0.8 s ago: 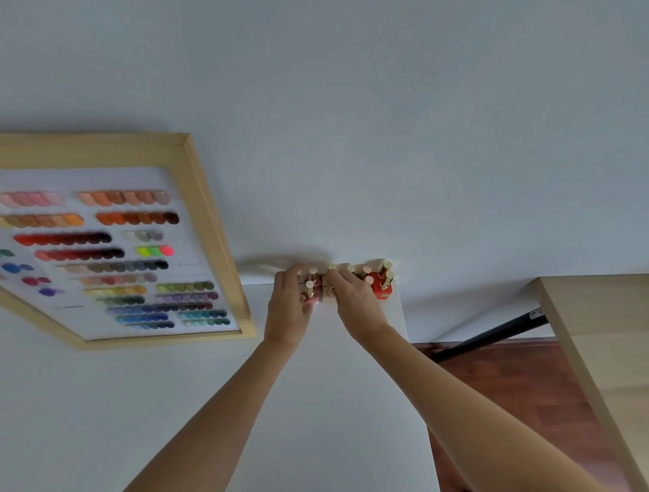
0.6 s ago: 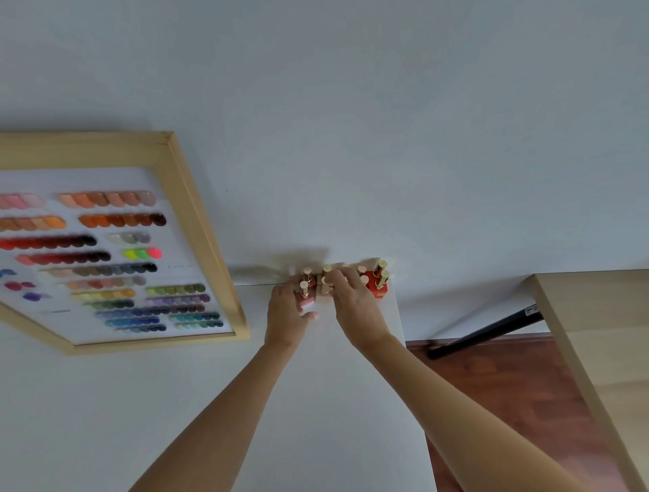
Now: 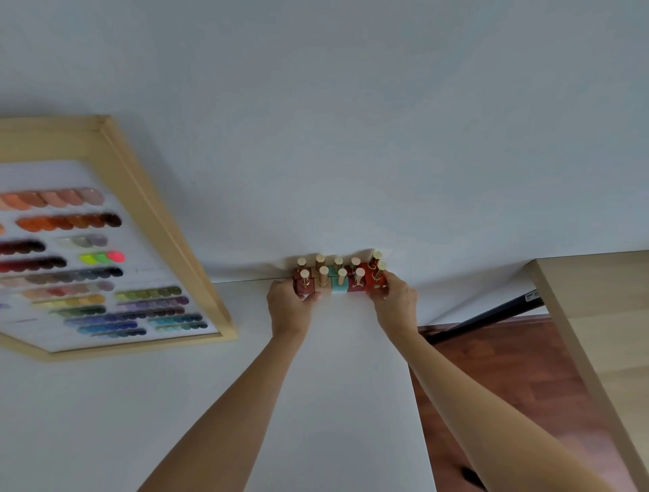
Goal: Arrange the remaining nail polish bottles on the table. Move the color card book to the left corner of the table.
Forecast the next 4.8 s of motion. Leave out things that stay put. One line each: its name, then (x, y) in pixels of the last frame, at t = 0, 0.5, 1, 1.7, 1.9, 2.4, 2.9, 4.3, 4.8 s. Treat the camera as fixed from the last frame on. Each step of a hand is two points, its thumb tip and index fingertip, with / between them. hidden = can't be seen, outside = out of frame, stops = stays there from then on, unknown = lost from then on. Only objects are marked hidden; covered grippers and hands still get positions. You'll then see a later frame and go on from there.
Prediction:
left hand: (320, 295)/(309, 289) (319, 296)/(311, 290) (322, 338)/(290, 306) outside outside unknown
right hand: (371, 290)/(372, 285) (382, 288)/(377, 289) (386, 326)/(395, 299) outside outside unknown

